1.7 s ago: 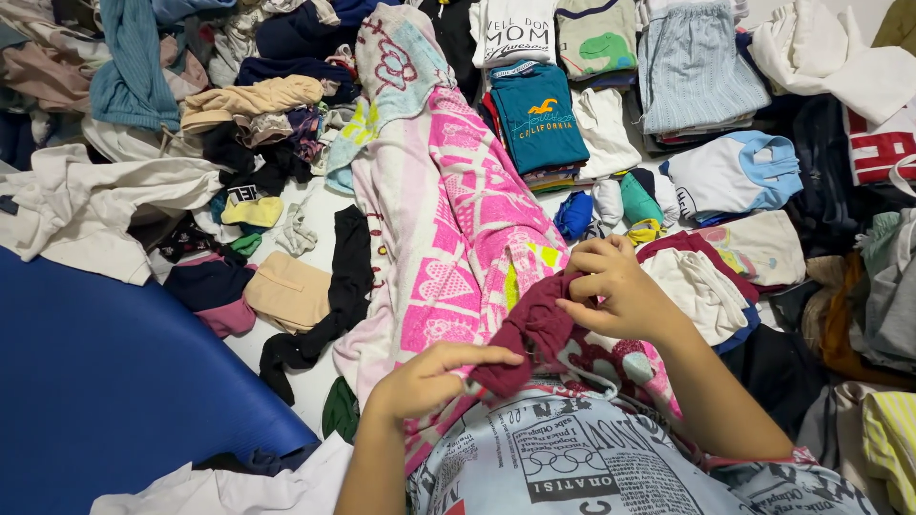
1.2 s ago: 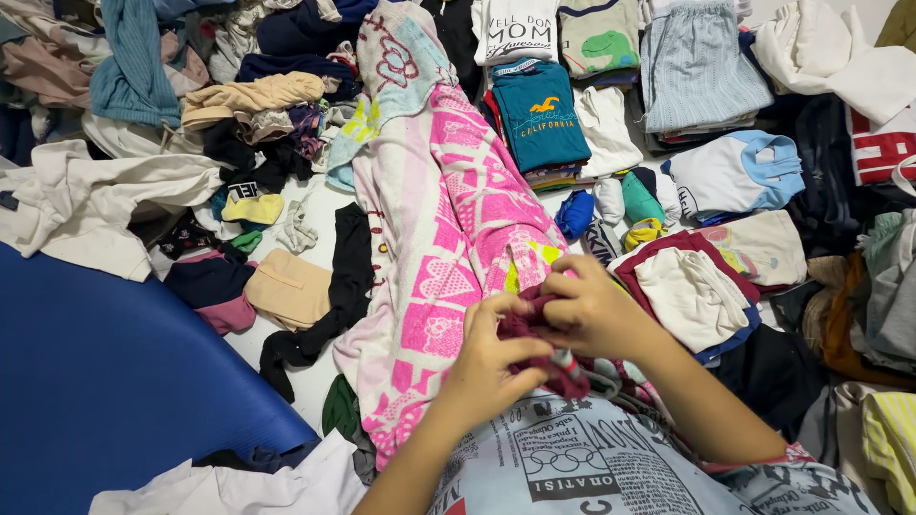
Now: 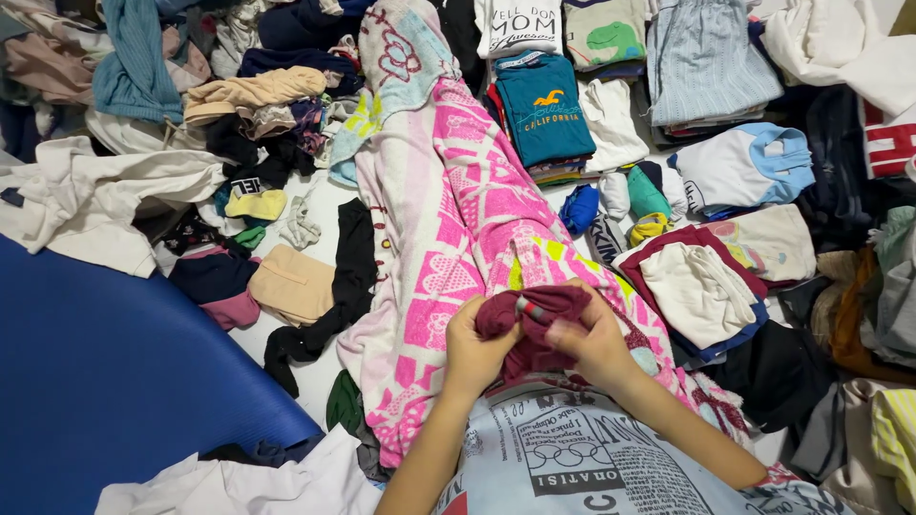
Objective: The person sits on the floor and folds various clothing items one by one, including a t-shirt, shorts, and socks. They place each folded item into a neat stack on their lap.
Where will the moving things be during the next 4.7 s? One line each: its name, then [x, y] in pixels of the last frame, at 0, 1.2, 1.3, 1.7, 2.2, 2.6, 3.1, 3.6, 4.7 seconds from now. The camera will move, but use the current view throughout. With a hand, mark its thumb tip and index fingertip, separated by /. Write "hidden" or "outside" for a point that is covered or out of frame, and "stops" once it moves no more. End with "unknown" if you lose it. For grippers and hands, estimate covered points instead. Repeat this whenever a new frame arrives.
maroon underwear with striped waistband: [532, 323] [487, 307] [524, 305] [578, 317] [558, 336] [540, 307] [554, 322] [513, 316] [539, 322]
left hand: [526, 323]/[513, 308] [491, 325]/[471, 318] [530, 327]/[507, 321] [599, 346]/[560, 336] [575, 351]/[540, 346] [540, 326]/[516, 319] [543, 336]/[516, 320] [472, 300]/[484, 286] [504, 328]/[509, 315]
right hand: [549, 331]/[550, 294] [528, 345]/[538, 273] [538, 329]/[542, 270] [578, 319]/[610, 277] [617, 320]/[577, 307] [539, 332]/[573, 277] [573, 312]/[559, 301] [532, 330]/[531, 319] [560, 308]/[543, 313]

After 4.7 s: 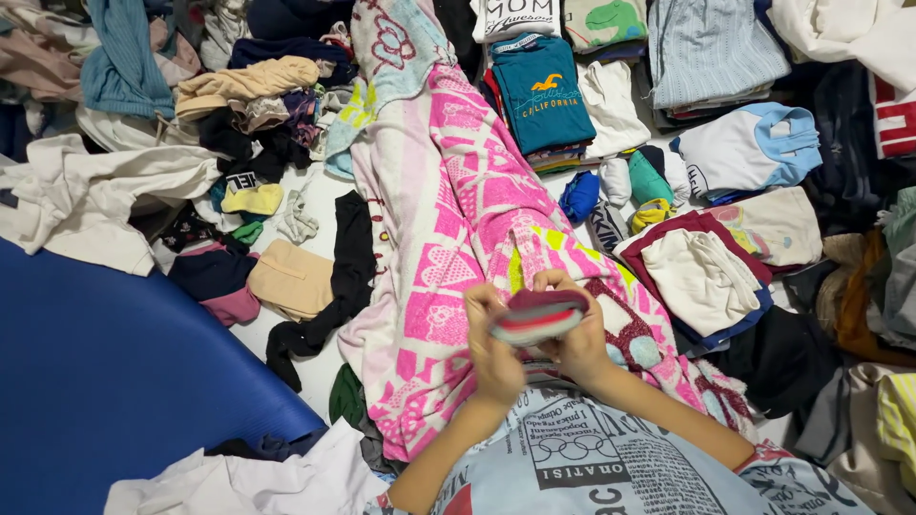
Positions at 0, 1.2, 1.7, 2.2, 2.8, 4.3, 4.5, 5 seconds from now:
maroon underwear with striped waistband: [540, 315] [543, 301] [537, 339] [534, 306] [503, 328] [565, 240] stops
black sock: [336, 306] [336, 306] [336, 306] [336, 306] [336, 306] [333, 308] [341, 306] [311, 348]
left hand: [504, 322]/[509, 309] [501, 295]/[519, 294] [499, 326]/[500, 342] [506, 311]/[502, 279] [494, 300]/[478, 298] [373, 312]/[338, 303] [393, 295]/[375, 274] [333, 346]/[310, 358]
right hand: [561, 301]/[543, 305] [582, 280]/[552, 263] [580, 303]/[558, 319] [600, 275]/[559, 293] [529, 351]/[530, 321] [476, 279]/[472, 275] [472, 273]/[464, 262] [485, 278]/[476, 273]

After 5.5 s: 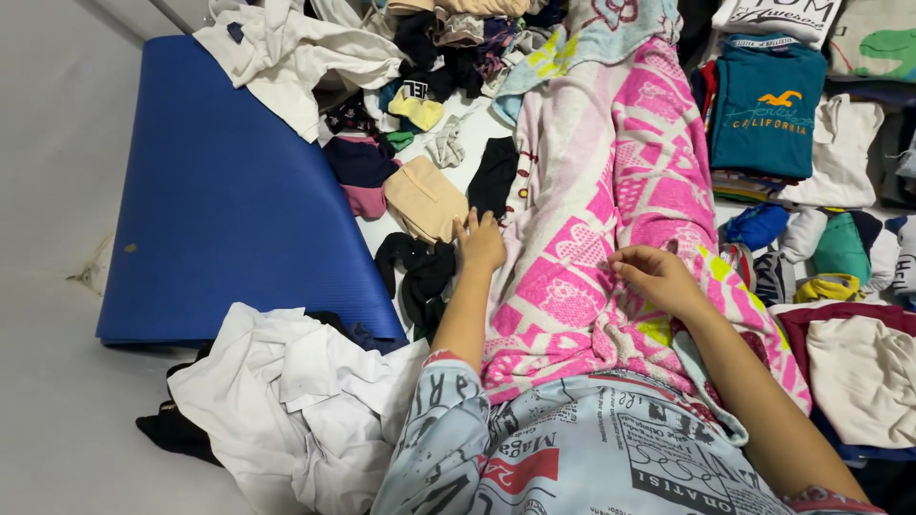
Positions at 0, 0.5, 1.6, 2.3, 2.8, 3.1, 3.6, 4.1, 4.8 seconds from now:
pink gathered cap: [365, 200] [365, 200] [414, 136] [411, 226] [289, 257] stops
green sock: [398, 140] [398, 140] [398, 140] [398, 140] [398, 140] [398, 140] [416, 209] [428, 203] [428, 203]
black patterned sock: [348, 116] [348, 116] [348, 116] [348, 116] [348, 116] [348, 116] [393, 206] [392, 218] [392, 233]
crumpled pale grey sock: [445, 143] [445, 143] [445, 143] [445, 143] [445, 143] [445, 143] [445, 143] [434, 248] hidden
white sock: hidden hidden hidden hidden [398, 71] [398, 71] [398, 71] [398, 71] [424, 224]
left hand: [498, 236]/[493, 215] [384, 274]/[378, 271] [327, 152]/[294, 106] [366, 224]/[359, 215] [413, 179]/[394, 164] [422, 172]/[413, 159] [415, 287]/[410, 281] [385, 201]/[378, 193] [448, 284]/[423, 273]
right hand: [618, 267]/[610, 259] [610, 264]/[602, 261] [613, 268]/[604, 265] [612, 264]/[596, 263] [603, 241]/[590, 242] [611, 235]/[599, 236] [485, 189]/[470, 180] [489, 270]/[470, 274] [461, 182]/[452, 158]

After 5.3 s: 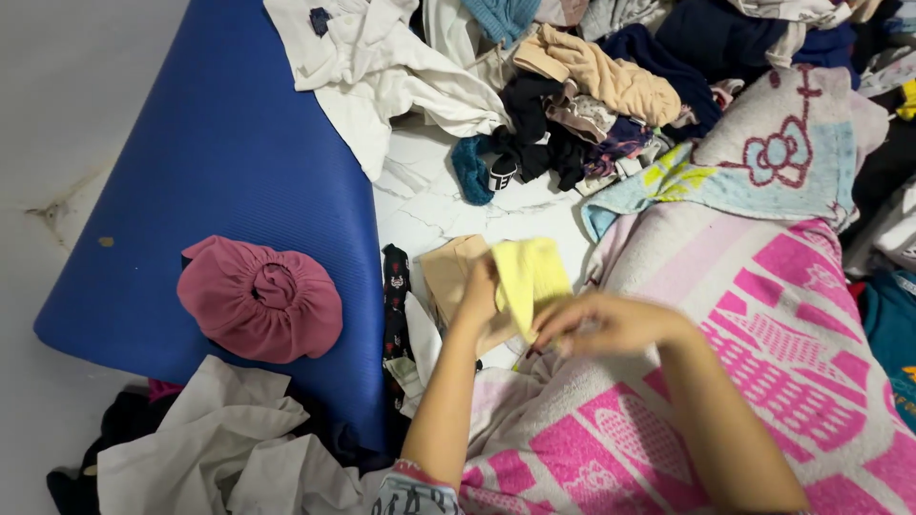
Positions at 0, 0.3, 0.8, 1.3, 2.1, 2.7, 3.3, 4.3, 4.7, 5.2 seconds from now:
black boxer briefs with white waistband: [527, 157] [527, 157] [531, 255] [661, 282] [722, 480] outside outside outside outside outside
yellow sock: [528, 280] [413, 349] [411, 417] stops
left hand: [497, 258]/[504, 248] [397, 363]/[391, 347] [529, 322]/[500, 261] [566, 308]/[536, 282] [580, 448]/[572, 390] [526, 505]/[574, 497] [530, 494]/[551, 494] [524, 484]/[553, 473] [548, 508]/[558, 492] outside/[519, 510]
right hand: [567, 355]/[543, 343] [544, 206]/[546, 177] [635, 265]/[606, 252] [833, 328]/[824, 254] outside/[744, 498] outside outside outside outside outside

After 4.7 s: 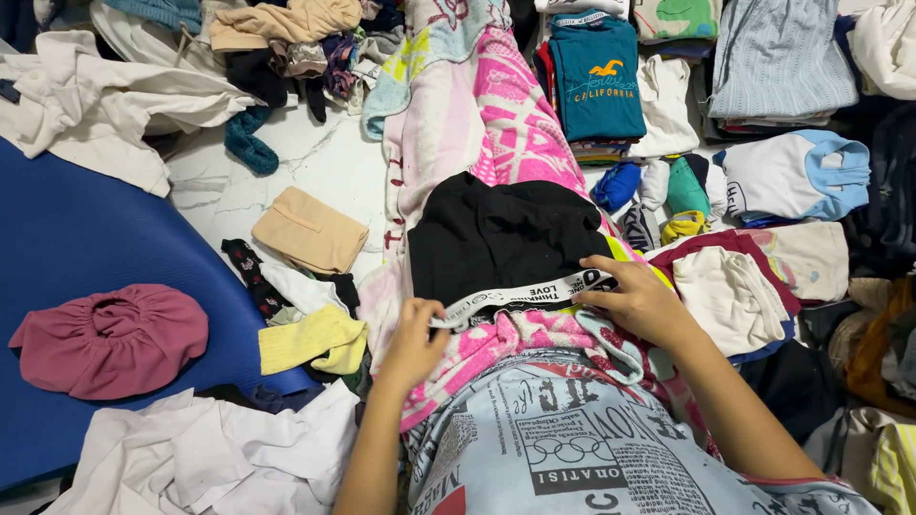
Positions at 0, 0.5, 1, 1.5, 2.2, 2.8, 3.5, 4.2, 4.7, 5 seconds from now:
black boxer briefs with white waistband: [505, 246] [500, 265] [546, 267] [533, 284] [546, 308] [518, 278] [523, 290] [517, 298] stops
left hand: [441, 329]/[440, 314] [437, 354]/[427, 348] [364, 332]/[351, 287] [422, 240]/[419, 232] [363, 369]/[334, 364] [414, 233]/[408, 220] [415, 259]/[419, 244] [466, 262]/[474, 252] [470, 283]/[467, 256] [477, 294]/[472, 271]
right hand: [596, 306]/[578, 299] [600, 300]/[593, 290] [727, 248]/[759, 237] [612, 212]/[613, 188] [758, 284]/[761, 271] [602, 200]/[602, 189] [614, 225]/[599, 221] [549, 258]/[541, 246] [565, 278]/[572, 270] [553, 284]/[541, 258]

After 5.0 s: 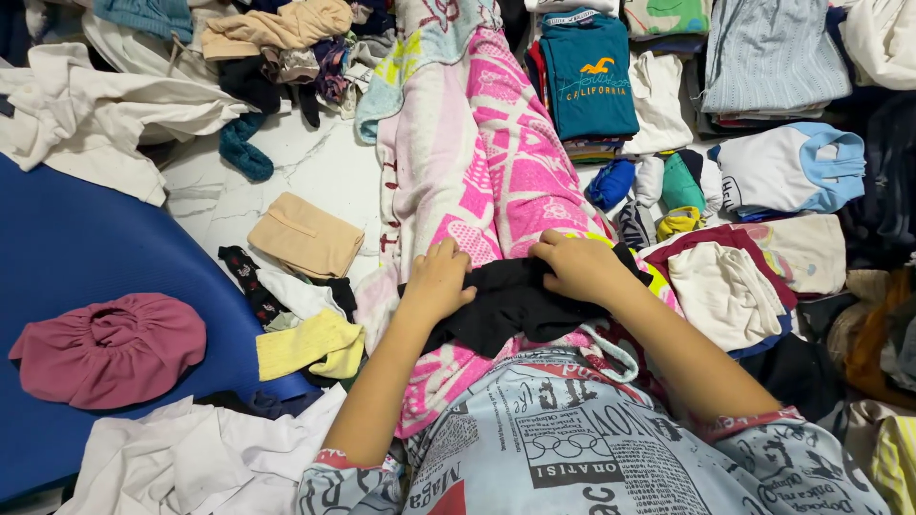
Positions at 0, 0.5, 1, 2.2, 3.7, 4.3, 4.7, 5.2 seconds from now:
black boxer briefs with white waistband: [510, 302] [516, 312] [515, 319] [524, 296] [526, 271] [532, 286] [533, 275] [516, 279]
left hand: [473, 293]/[466, 271] [474, 327]/[458, 313] [466, 329]/[459, 306] [480, 280]/[498, 263] [522, 305]/[494, 259] [532, 311]/[517, 273] [524, 301]/[475, 257] [521, 317]/[479, 250]
right hand: [548, 281]/[535, 254] [552, 306]/[573, 299] [561, 316]/[558, 290] [569, 296]/[565, 292] [534, 301]/[555, 290] [545, 284]/[555, 255] [553, 269]/[557, 252] [535, 302]/[549, 289]

